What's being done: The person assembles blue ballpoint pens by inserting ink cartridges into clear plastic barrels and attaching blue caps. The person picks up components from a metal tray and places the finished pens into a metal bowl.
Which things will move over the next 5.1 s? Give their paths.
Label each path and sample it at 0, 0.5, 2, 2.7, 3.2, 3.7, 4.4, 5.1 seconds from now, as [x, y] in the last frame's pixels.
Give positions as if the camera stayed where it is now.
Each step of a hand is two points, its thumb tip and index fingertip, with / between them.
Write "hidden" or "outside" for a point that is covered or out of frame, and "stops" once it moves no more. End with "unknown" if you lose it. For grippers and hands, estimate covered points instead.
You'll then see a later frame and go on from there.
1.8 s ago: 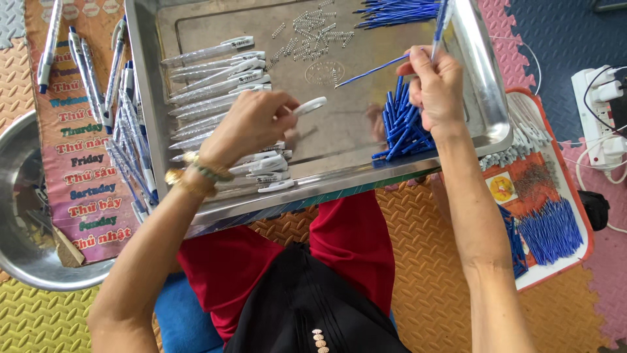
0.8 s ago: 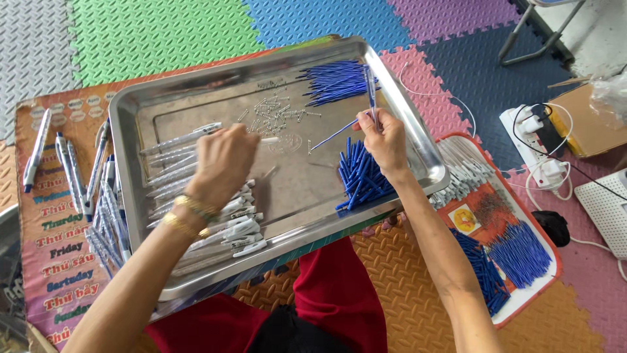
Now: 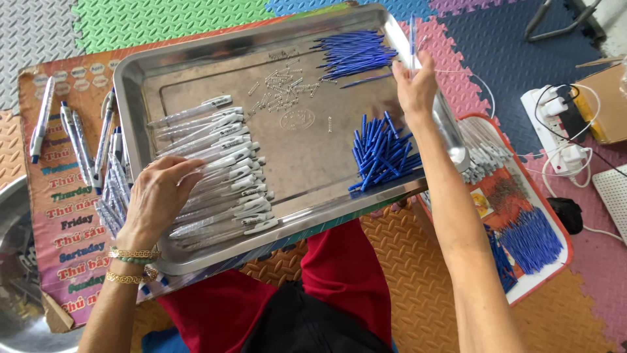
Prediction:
clear pen with blue grip: [412, 44] [312, 92] [311, 124] [344, 186] [380, 253] [338, 174] [361, 201] [357, 212]
clear pen barrel with white clip: hidden hidden [116, 213] [135, 215] [208, 215] [277, 229] stops
blue pen plunger tube: hidden hidden hidden hidden [278, 220] [276, 200] [274, 178] [278, 176]
left hand: [200, 175]/[203, 164] [202, 177]/[211, 162] [112, 208]/[115, 226] [77, 192]/[67, 183] [154, 213]/[142, 206] [268, 242]/[275, 227] [282, 235]/[289, 205] [286, 230]/[290, 197]
right hand: [397, 61]/[419, 52] [322, 108]/[327, 106] [307, 144]/[305, 134] [387, 349]/[394, 352] [335, 238]/[331, 237] [314, 201]/[309, 190] [307, 211]/[320, 206] [293, 213]/[304, 211]

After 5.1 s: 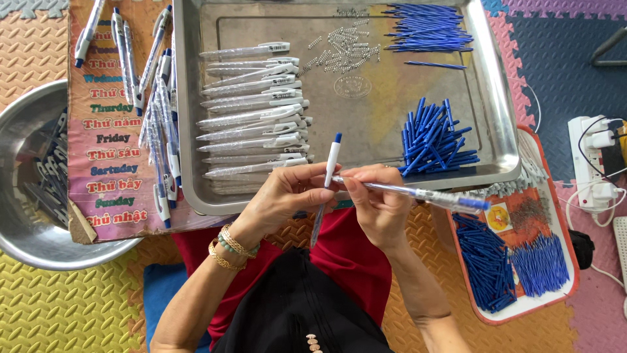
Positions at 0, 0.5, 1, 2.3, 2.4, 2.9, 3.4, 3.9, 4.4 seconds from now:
clear pen with blue grip: [416, 193] [417, 195] [407, 102] [470, 97] [458, 107] [443, 65] [462, 53] [475, 56] [428, 36]
clear pen barrel with white clip: [326, 189] [326, 184] [328, 180] [328, 174] [330, 172] [330, 138] [321, 114] [314, 92] [252, 94]
blue pen plunger tube: [338, 138] [346, 132] hidden [438, 142] hidden hidden hidden hidden hidden
thin blue ink cartridge: hidden hidden hidden [383, 136] [382, 135] [384, 111] [403, 98] [416, 83] [416, 62]
left hand: [335, 195]/[342, 163] [335, 186]/[341, 159] [336, 178]/[351, 157] [337, 178]/[347, 154] [335, 175]/[346, 151] [333, 152]/[346, 130] [323, 107]/[325, 120] [322, 97]/[323, 95] [243, 103]/[252, 92]
right hand: [347, 179]/[358, 180] [363, 177]/[367, 185] [375, 132]/[363, 140] [452, 113]/[449, 128] [445, 117]/[452, 132] [416, 84]/[403, 94] [436, 72]/[428, 83] [452, 67]/[443, 71] [440, 55]/[440, 66]

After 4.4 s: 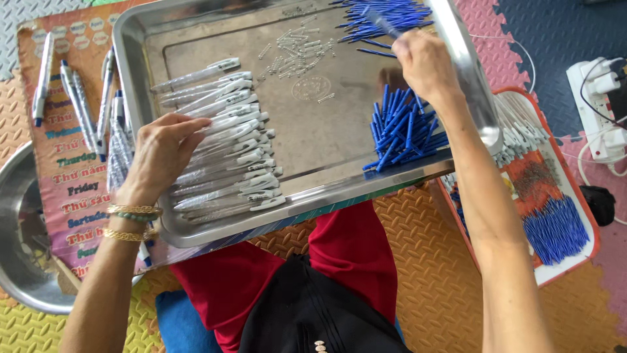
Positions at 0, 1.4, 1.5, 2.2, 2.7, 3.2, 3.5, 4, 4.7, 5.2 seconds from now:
clear pen with blue grip: [384, 24] [419, 119] [411, 130] [383, 185] [385, 191] [386, 188] [385, 194] [373, 207] [365, 94] [332, 83]
clear pen barrel with white clip: [105, 96] [72, 71] [97, 84] [291, 190] [300, 197] [305, 193] [304, 193] [303, 185] stops
blue pen plunger tube: hidden hidden hidden [304, 140] [309, 146] [312, 146] [311, 144] [303, 140] [314, 134] [319, 139]
left hand: [204, 134]/[211, 121] [75, 83]/[78, 71] [99, 103]/[108, 93] [278, 192]/[299, 168] [289, 198]/[305, 170] [294, 190]/[309, 169] [294, 189]/[312, 169] [296, 189]/[307, 165] [300, 173]/[313, 155] [303, 178]/[318, 152]
right hand: [400, 41]/[403, 52] [394, 124]/[367, 132] [392, 131]/[364, 137] [316, 185]/[326, 184] [315, 186]/[327, 187] [321, 184]/[333, 184] [319, 185]/[331, 184] [310, 187]/[321, 188] [329, 124]/[319, 118] [320, 112]/[320, 127]

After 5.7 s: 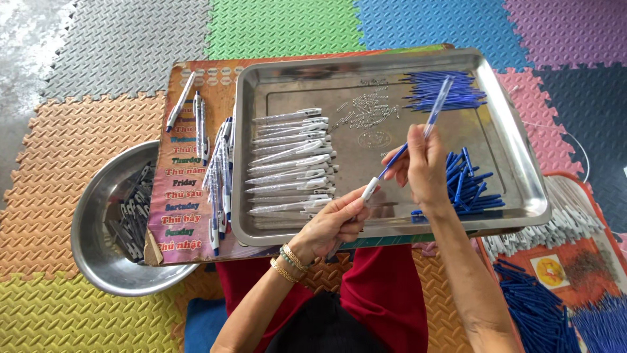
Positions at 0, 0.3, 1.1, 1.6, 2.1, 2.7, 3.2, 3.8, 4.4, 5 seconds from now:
clear pen with blue grip: [437, 108] [464, 98] [492, 119] [480, 147] [475, 101] [453, 126] [456, 147] [410, 123] [376, 118] [387, 151]
clear pen barrel with white clip: [353, 218] [350, 213] [375, 191] [367, 150] [388, 134] [373, 121] [356, 125] [282, 115] stops
blue pen plunger tube: [396, 158] [415, 147] [442, 157] hidden hidden [458, 134] [445, 142] [466, 144] stops
thin blue ink cartridge: [380, 176] [391, 172] [414, 176] [414, 140] [435, 132] [442, 117] stops
left hand: [361, 202]/[375, 183] [361, 204]/[375, 187] [396, 200]/[391, 196] [382, 159]/[379, 155] [396, 147]/[390, 146] [377, 124]/[371, 129] [366, 121]/[368, 129] [258, 130]/[264, 121] [291, 139]/[301, 131] [202, 131]/[203, 126]
right hand: [415, 128]/[408, 135] [440, 120]/[432, 125] [472, 134]/[464, 139] [471, 157]/[477, 161] [456, 125]/[453, 131] [463, 136]/[463, 130] [467, 152]/[464, 146] [420, 131]/[416, 124] [380, 127]/[374, 120] [397, 155]/[381, 140]

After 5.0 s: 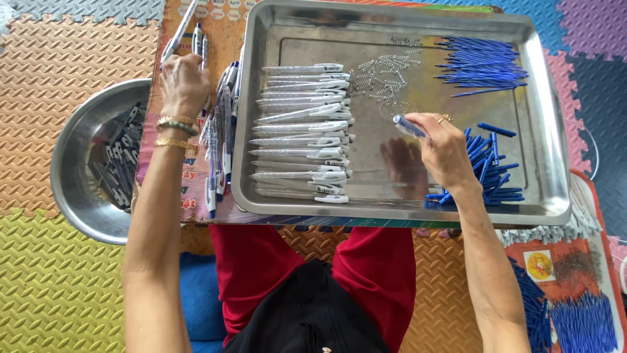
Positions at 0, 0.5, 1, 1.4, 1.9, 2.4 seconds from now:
clear pen with blue grip: [411, 128] [424, 132] [467, 165] [437, 192] [425, 197] [419, 198]
clear pen with white clip and blue button: [204, 59] [204, 79] [258, 110] [343, 178] [343, 185] [342, 189]
left hand: [200, 76]/[202, 69] [204, 78]/[201, 72] [265, 113]/[264, 95] [339, 187]/[352, 164] [346, 195]/[356, 167] [349, 197]/[356, 175]
right hand: [421, 134]/[408, 114] [428, 134]/[419, 115] [446, 147]/[419, 153] [391, 177]/[397, 176] [373, 182]/[380, 182] [362, 185]/[376, 185]

